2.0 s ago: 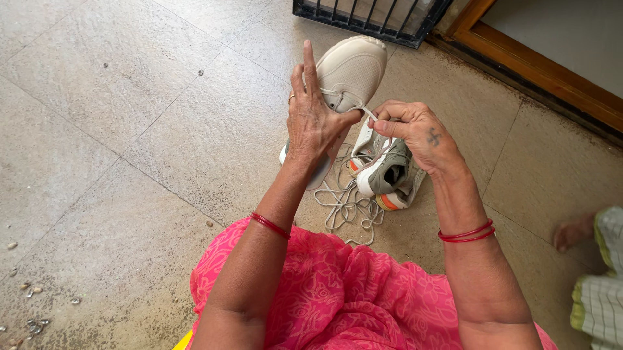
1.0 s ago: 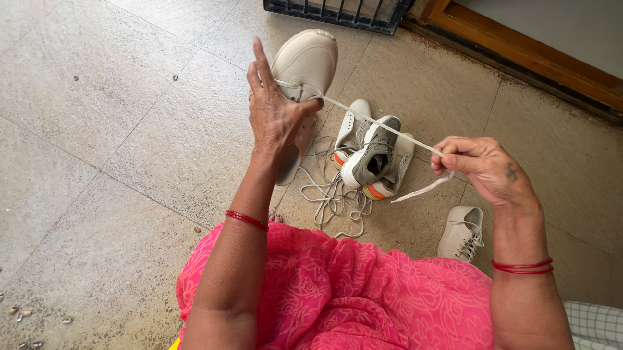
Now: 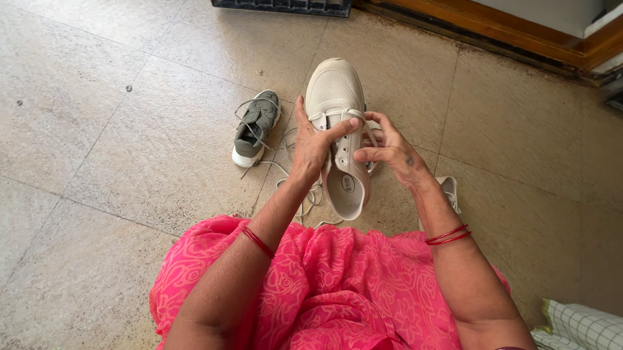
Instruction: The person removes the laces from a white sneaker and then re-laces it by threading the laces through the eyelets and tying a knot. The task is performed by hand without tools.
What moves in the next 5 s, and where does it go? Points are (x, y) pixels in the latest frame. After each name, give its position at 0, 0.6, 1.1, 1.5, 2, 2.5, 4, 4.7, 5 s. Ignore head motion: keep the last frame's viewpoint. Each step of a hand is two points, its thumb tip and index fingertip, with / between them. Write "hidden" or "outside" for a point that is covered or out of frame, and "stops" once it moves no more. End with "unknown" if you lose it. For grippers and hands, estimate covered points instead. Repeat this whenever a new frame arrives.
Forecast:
off-white sneaker: (340, 136) (367, 134) (355, 143) (395, 122) (404, 124) (394, 120) (189, 73) (307, 115) (321, 123)
flat off-white shoelace: (355, 117) (347, 121) (358, 131) (370, 117) (374, 113) (388, 102) (320, 82) (354, 134) (356, 151)
left hand: (353, 125)/(298, 97) (350, 126)/(337, 123) (368, 131)/(368, 129) (352, 118)/(353, 102) (351, 118)/(350, 101) (369, 162)/(375, 111) (159, 61)/(161, 42) (299, 99)/(306, 92) (325, 112)/(326, 103)
right hand: (359, 155)/(368, 113) (364, 137)/(384, 111) (344, 144)/(388, 92) (376, 125)/(423, 80) (394, 123)/(427, 93) (389, 114)/(411, 100) (428, 114)/(423, 106) (375, 110)/(375, 110) (353, 126)/(350, 122)

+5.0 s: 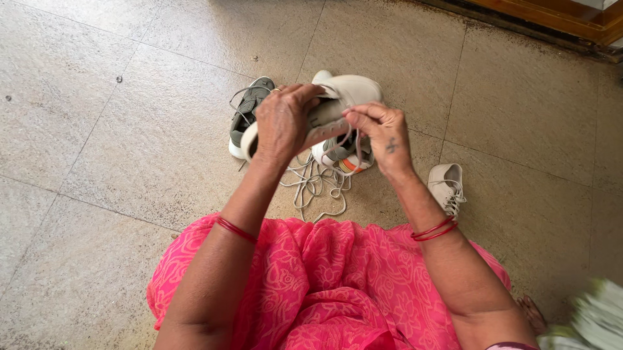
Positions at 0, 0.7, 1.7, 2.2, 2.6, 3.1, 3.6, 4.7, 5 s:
off-white sneaker: (316, 115) (332, 128) (343, 127) (347, 125) (349, 117) (363, 118) (371, 119) (368, 120) (364, 119)
flat off-white shoelace: (354, 144) (338, 106) (345, 107) (353, 106) (366, 115) (373, 122) (337, 107) (353, 107) (356, 113)
left hand: (321, 103)/(321, 93) (335, 109)/(331, 104) (342, 122)/(343, 113) (344, 134)/(349, 112) (324, 118)/(338, 90) (348, 119)/(348, 101) (227, 66)/(217, 57) (301, 99)/(301, 83) (347, 121)/(344, 106)
right hand: (350, 118)/(347, 113) (345, 120)/(347, 120) (351, 113)/(366, 116) (351, 109)/(368, 110) (378, 92)/(403, 80) (389, 100)/(395, 81) (398, 99)/(407, 79) (393, 99)/(403, 75) (381, 101)/(393, 78)

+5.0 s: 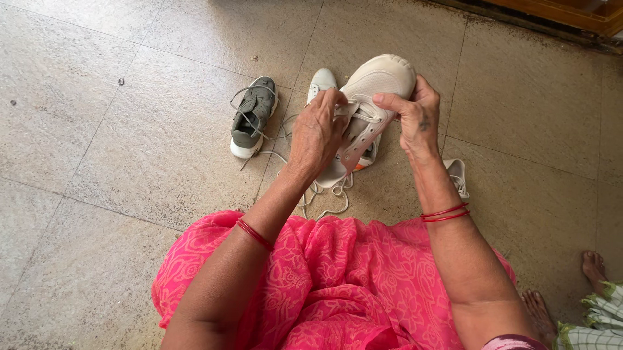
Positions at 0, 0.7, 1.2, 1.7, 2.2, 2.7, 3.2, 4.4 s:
off-white sneaker: (362, 117) (362, 116) (364, 114) (362, 104) (355, 97) (359, 96) (363, 98) (320, 103)
flat off-white shoelace: (354, 111) (349, 113) (352, 112) (349, 103) (322, 97) (340, 98) (346, 93) (308, 102)
left hand: (346, 119)/(342, 104) (334, 116)/(330, 116) (338, 117)/(337, 108) (339, 102)/(338, 96) (335, 94)/(325, 86) (339, 101)/(331, 105) (353, 106)/(344, 113) (331, 106)/(329, 112)
right hand: (379, 97)/(390, 74) (368, 103)/(381, 78) (373, 99)/(387, 72) (374, 108)/(388, 67) (358, 121)/(364, 89) (357, 110)/(369, 82) (367, 98)/(381, 82) (338, 138)/(340, 94)

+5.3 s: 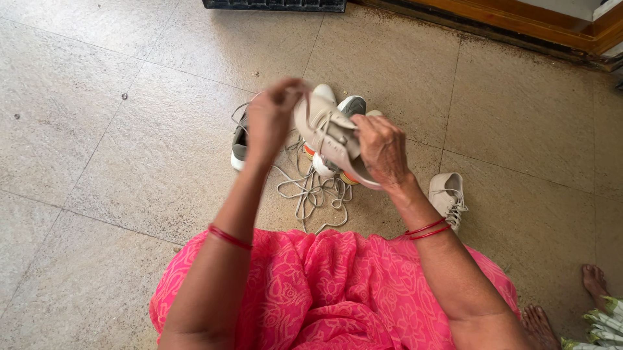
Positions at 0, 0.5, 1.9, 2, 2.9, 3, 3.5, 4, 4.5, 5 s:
off-white sneaker: (336, 136) (327, 148) (347, 123) (341, 121) (343, 135) (340, 132) (340, 140) (342, 132) (329, 124) (323, 122)
flat off-white shoelace: (316, 119) (317, 134) (306, 126) (312, 123) (326, 121) (340, 106) (345, 114) (349, 109) (336, 103) (336, 105)
left hand: (298, 92)/(305, 91) (335, 123)/(327, 120) (286, 86)/(284, 75) (301, 90)/(289, 82) (317, 85)/(315, 75) (336, 100)/(337, 84) (348, 126)/(337, 127) (348, 120)/(343, 118) (346, 118)/(341, 116) (342, 114)/(333, 102)
right hand: (351, 125)/(355, 121) (345, 131)/(348, 128) (381, 110)/(381, 106) (374, 111)/(375, 107) (358, 119)/(360, 115) (363, 114)/(365, 113) (356, 119)/(360, 121) (365, 112)/(364, 121) (357, 117)/(353, 123) (347, 124)/(348, 117)

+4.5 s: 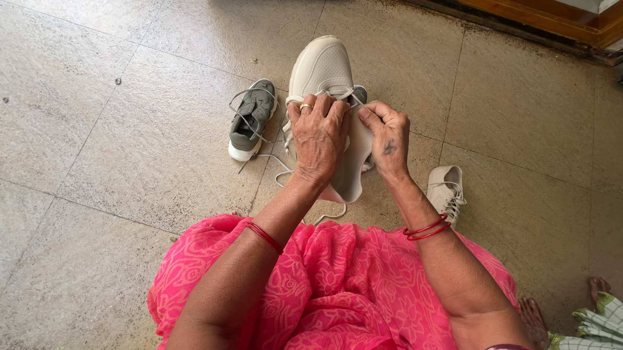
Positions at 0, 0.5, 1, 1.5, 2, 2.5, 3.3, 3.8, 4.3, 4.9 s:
off-white sneaker: (331, 117) (325, 115) (328, 138) (325, 145) (329, 145) (331, 142) (332, 146) (328, 147) (339, 132) (353, 107)
flat off-white shoelace: (339, 94) (338, 97) (329, 111) (319, 130) (320, 129) (323, 127) (323, 135) (315, 115) (336, 97) (365, 89)
left hand: (348, 111)/(343, 108) (344, 107)/(336, 93) (340, 109)/(334, 105) (274, 59)/(263, 45) (307, 62)/(310, 68) (246, 40)/(242, 51) (315, 91)/(307, 71) (305, 72)/(292, 75) (305, 78)/(300, 63) (347, 124)/(336, 99)
right hand: (360, 109)/(356, 116) (350, 117)/(351, 110) (347, 121)/(348, 121) (340, 129)/(341, 125) (344, 129)/(345, 126) (349, 126)/(349, 122) (346, 129)/(347, 122) (337, 131)/(339, 126) (359, 111)/(361, 113) (374, 111)/(383, 105)

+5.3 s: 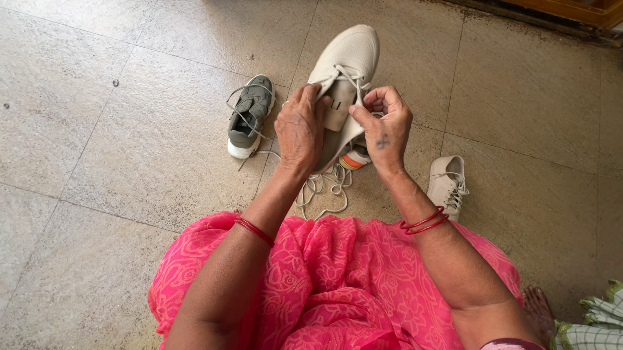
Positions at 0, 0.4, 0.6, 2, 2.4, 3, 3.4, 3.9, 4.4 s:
off-white sneaker: (339, 97) (339, 91) (342, 97) (323, 136) (326, 134) (321, 132) (331, 123) (322, 130) (322, 130)
flat off-white shoelace: (350, 78) (352, 77) (357, 87) (366, 131) (371, 141) (365, 132) (378, 120) (365, 127) (358, 132)
left hand: (326, 97)/(317, 87) (318, 84)/(314, 79) (328, 93)/(324, 85) (320, 116)/(334, 101) (329, 115)/(339, 88) (349, 145)/(356, 126) (322, 110)/(324, 86) (320, 106)/(318, 106) (318, 102)/(320, 96)
right hand: (353, 106)/(363, 103) (387, 86)/(370, 105) (382, 94)/(372, 102) (355, 119)/(337, 111) (341, 119)/(342, 124) (356, 107)/(366, 110) (378, 91)/(378, 81) (373, 86)/(361, 92) (343, 109)/(341, 104)

